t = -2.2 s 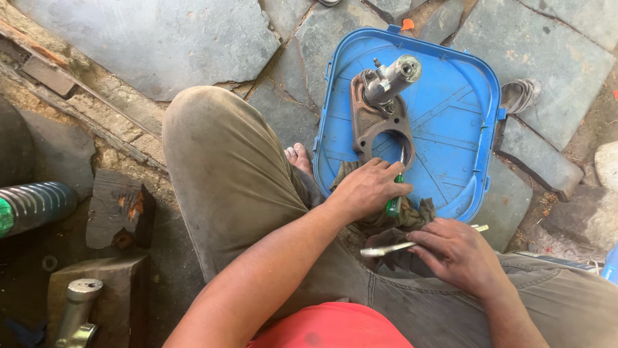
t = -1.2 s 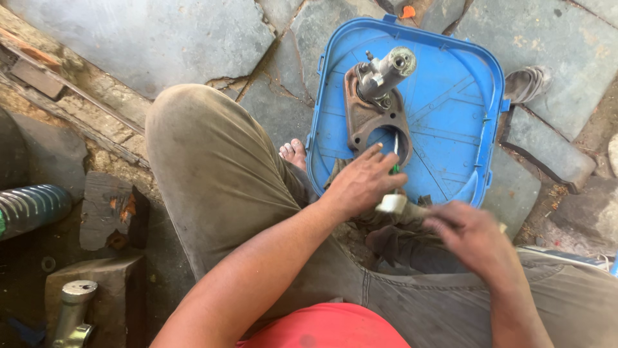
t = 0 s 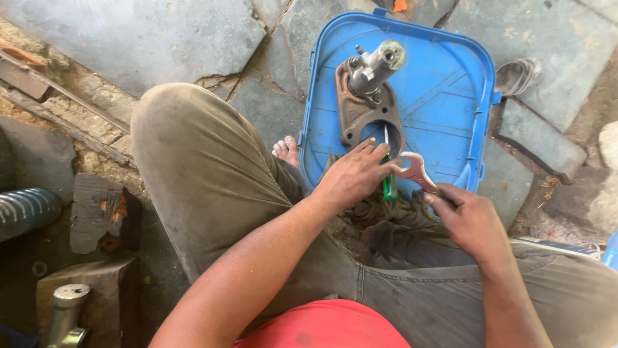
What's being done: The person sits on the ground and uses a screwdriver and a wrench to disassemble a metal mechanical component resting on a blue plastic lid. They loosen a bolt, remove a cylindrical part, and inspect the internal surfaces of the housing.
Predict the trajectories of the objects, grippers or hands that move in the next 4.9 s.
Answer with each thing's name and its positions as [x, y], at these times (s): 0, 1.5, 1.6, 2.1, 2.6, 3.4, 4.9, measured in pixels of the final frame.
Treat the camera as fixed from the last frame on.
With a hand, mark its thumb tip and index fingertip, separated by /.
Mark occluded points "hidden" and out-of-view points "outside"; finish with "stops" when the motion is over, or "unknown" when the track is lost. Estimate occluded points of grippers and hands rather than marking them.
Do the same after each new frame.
silver open-ended wrench: [442, 197] [423, 235] [430, 213] [428, 210] [432, 215] [433, 209] [427, 228]
left hand: [381, 173]/[396, 165] [378, 173]/[389, 160] [378, 171]/[391, 158] [376, 170]/[387, 157] [385, 171]/[395, 158] [379, 169]/[388, 156] [388, 166]/[393, 152]
right hand: [436, 206]/[437, 196] [407, 248]/[395, 236] [415, 218]/[412, 204] [414, 217]/[414, 205] [414, 224]/[412, 213] [417, 213]/[418, 205] [400, 243]/[394, 236]

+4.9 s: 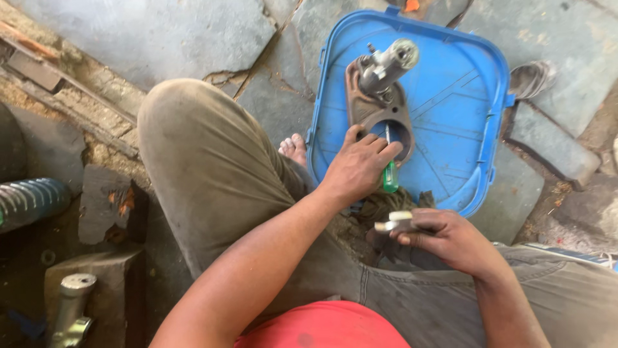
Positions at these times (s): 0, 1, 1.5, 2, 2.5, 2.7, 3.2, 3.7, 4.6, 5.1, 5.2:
silver open-ended wrench: [430, 227] [419, 226] [431, 217] [421, 203] [414, 207] [418, 224] [418, 229] [419, 231] [416, 229] [420, 211] [429, 194]
left hand: [391, 164]/[396, 149] [389, 166]/[386, 154] [377, 167]/[389, 154] [375, 169]/[388, 151] [373, 167]/[386, 153] [380, 170]/[389, 156] [385, 170]/[394, 154] [378, 167]/[392, 152] [380, 163]/[387, 150] [380, 161]/[383, 151] [373, 161]/[381, 149]
right hand: [401, 241]/[396, 234] [397, 239]/[390, 229] [407, 226]/[393, 219] [401, 208]/[401, 198] [394, 211]/[393, 205] [394, 236]/[385, 224] [395, 239]/[386, 229] [395, 242]/[385, 233] [389, 240]/[380, 236] [399, 216]/[392, 205] [413, 184]/[407, 193]

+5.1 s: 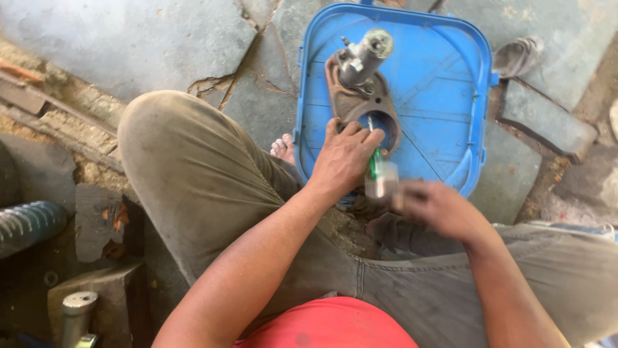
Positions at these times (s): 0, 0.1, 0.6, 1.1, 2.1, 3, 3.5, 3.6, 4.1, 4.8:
green-handled screwdriver: [375, 153] [372, 152] [373, 153] [360, 127] [391, 109] [387, 130] [386, 131] [384, 130] [381, 122] [380, 131]
silver open-ended wrench: [418, 197] [427, 180] [440, 178] [438, 171] [470, 96] [443, 121] [427, 131] [437, 123] [456, 104] [427, 127]
left hand: [374, 150]/[376, 139] [367, 150]/[374, 137] [383, 153]/[375, 140] [387, 125]/[377, 123] [406, 110]/[398, 120] [401, 132]/[395, 140] [398, 133]/[391, 141] [399, 132]/[391, 140] [397, 121]/[391, 129] [395, 132]/[389, 138]
right hand: [397, 204]/[390, 193] [410, 170]/[405, 180] [431, 163]/[423, 161] [436, 192]/[431, 169] [466, 108]/[467, 104] [428, 134]/[425, 135] [422, 137]/[419, 137] [422, 133]/[417, 134] [434, 119]/[426, 126] [420, 134]/[417, 133]

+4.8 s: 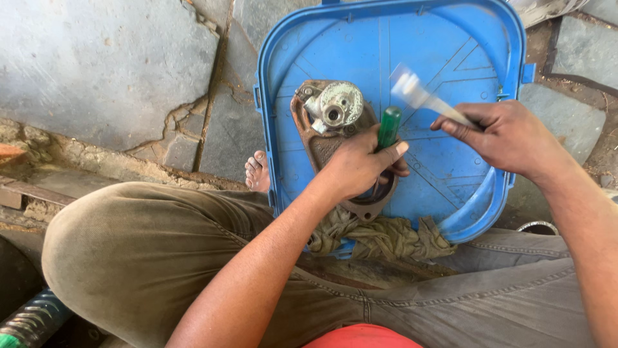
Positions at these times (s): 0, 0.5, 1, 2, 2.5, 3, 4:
green-handled screwdriver: [384, 144] [385, 145] [378, 141] [375, 132] [379, 145] [373, 148] [374, 152]
silver open-ended wrench: [456, 116] [443, 128] [453, 110] [474, 98] [450, 115] [436, 123] [428, 125]
left hand: [404, 147]/[399, 146] [402, 149]/[395, 149] [396, 146]/[397, 155] [394, 140]/[391, 151] [397, 150]/[395, 152] [391, 158]/[390, 149] [391, 162]/[383, 162]
right hand: [445, 129]/[441, 123] [438, 139]/[438, 137] [433, 126]/[429, 127] [443, 125]/[435, 129] [435, 134]/[432, 125] [419, 133]/[416, 127] [430, 137]/[426, 133]

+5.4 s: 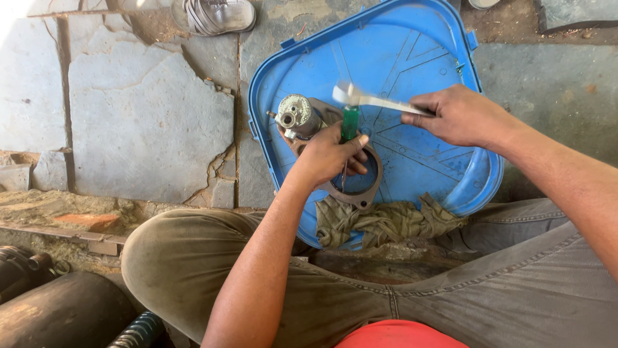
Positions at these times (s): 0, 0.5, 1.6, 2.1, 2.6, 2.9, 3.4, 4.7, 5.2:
green-handled screwdriver: [349, 138] [352, 134] [342, 131] [346, 134] [344, 132] [345, 130] [346, 137] [348, 131] [340, 117]
silver open-ended wrench: [404, 107] [415, 86] [408, 90] [403, 107] [400, 101] [402, 101] [400, 106] [405, 94] [402, 84]
left hand: [365, 136]/[361, 138] [368, 137]/[357, 138] [358, 132]/[349, 135] [363, 134]/[356, 139] [361, 130]/[354, 137] [361, 132]/[347, 134] [362, 135]/[354, 139] [365, 135]/[353, 132] [359, 120]/[349, 119]
right hand: [403, 118]/[412, 121] [407, 103]/[412, 105] [404, 108]/[406, 111] [402, 120]/[406, 116] [401, 114]/[408, 115] [403, 114]/[412, 117] [401, 116]/[412, 116] [402, 110]/[408, 113] [406, 100]/[422, 101]

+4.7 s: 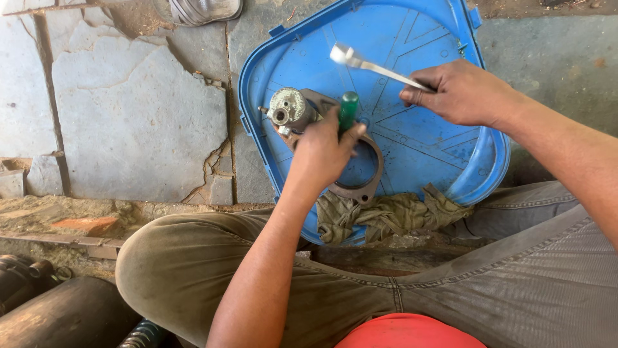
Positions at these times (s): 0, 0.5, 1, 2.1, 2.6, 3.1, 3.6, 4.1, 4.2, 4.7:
green-handled screwdriver: [346, 124] [337, 109] [342, 119] [342, 172] [333, 130] [332, 137] stops
silver open-ended wrench: [406, 80] [402, 71] [406, 75] [400, 77] [429, 50] [394, 100] [396, 93] [395, 88] [390, 100] [396, 69]
left hand: [364, 127]/[351, 124] [356, 111]/[346, 111] [361, 117]/[349, 119] [344, 177]/[335, 174] [343, 135]/[344, 138] [341, 139]/[343, 143] [348, 141]/[347, 137] [351, 142]/[347, 140] [351, 143]/[348, 137] [345, 139]/[348, 139]
right hand: [402, 98]/[409, 101] [406, 88]/[423, 88] [412, 88]/[434, 86] [406, 91]/[431, 88] [412, 76]/[404, 78] [406, 112]/[393, 103] [404, 100]/[395, 93] [408, 107]/[397, 105] [403, 99]/[389, 92] [394, 96]/[381, 94]

